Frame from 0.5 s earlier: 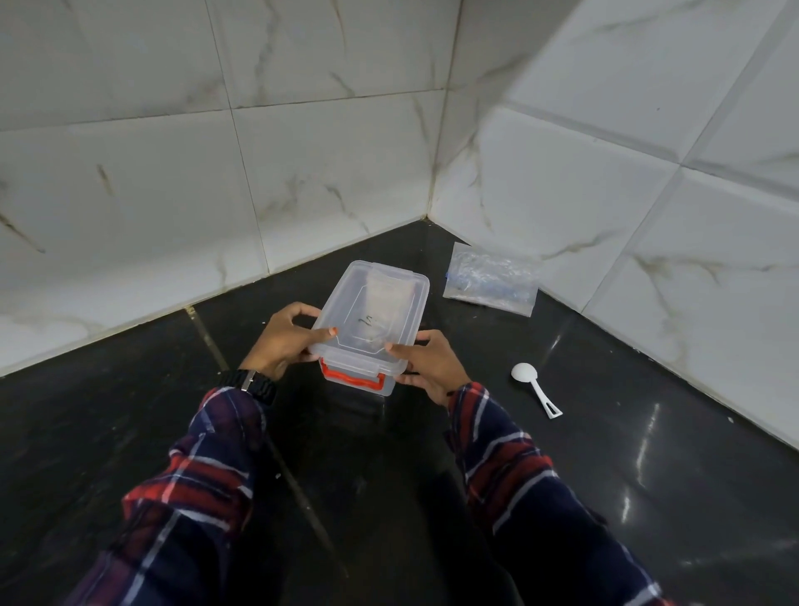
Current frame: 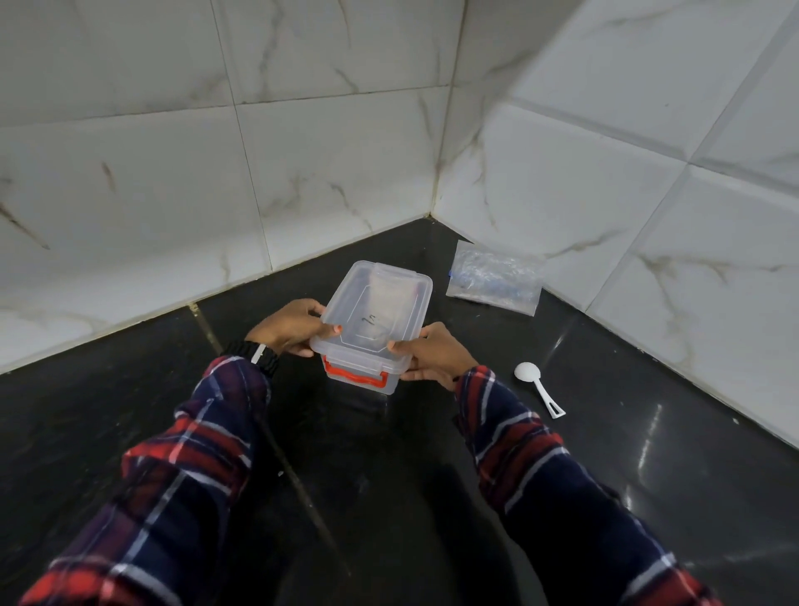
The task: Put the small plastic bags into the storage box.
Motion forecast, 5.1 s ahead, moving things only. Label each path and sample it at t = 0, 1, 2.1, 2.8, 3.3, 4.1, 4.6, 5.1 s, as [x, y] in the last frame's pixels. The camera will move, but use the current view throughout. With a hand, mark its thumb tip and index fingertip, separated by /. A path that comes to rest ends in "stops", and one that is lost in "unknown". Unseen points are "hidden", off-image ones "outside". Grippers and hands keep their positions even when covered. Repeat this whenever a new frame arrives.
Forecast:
left hand: [341, 329]/[337, 323] [372, 305]/[360, 301] [376, 283]/[380, 267] [378, 279]/[371, 260] [330, 320]/[343, 314] [325, 384]/[337, 327] [328, 362]/[339, 337] [324, 351]/[335, 340]
right hand: [383, 346]/[395, 332] [388, 318]/[399, 315] [409, 287]/[412, 269] [411, 281]/[415, 271] [386, 359]/[379, 338] [373, 382]/[377, 343] [374, 374]/[384, 335] [373, 362]/[376, 346]

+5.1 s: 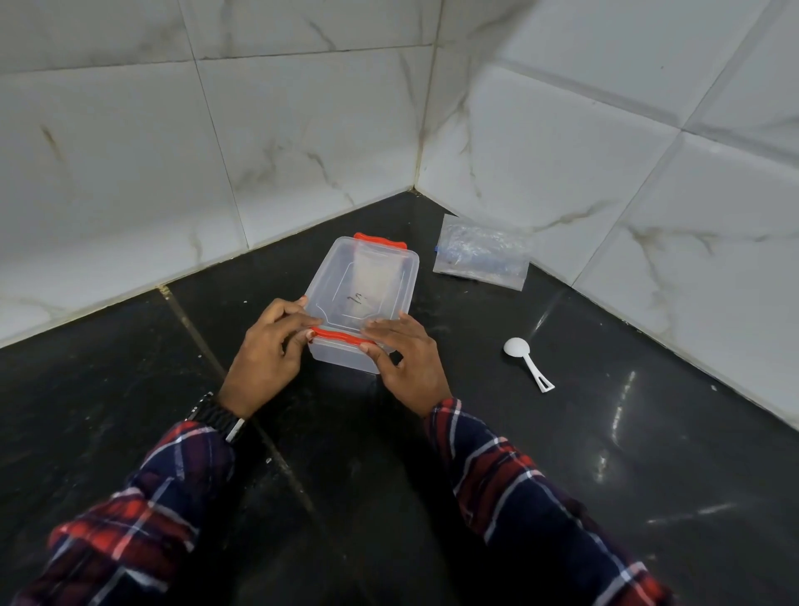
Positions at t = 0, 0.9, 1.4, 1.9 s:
white plastic measuring spoon: [527, 361] [527, 358] [509, 343] [435, 304]
left hand: [309, 333]/[321, 321] [477, 359]/[480, 323] [456, 353]/[450, 313] [436, 354]/[422, 313]
right hand: [361, 343]/[364, 326] [534, 372]/[534, 359] [520, 360]/[510, 350] [430, 316]/[435, 315]

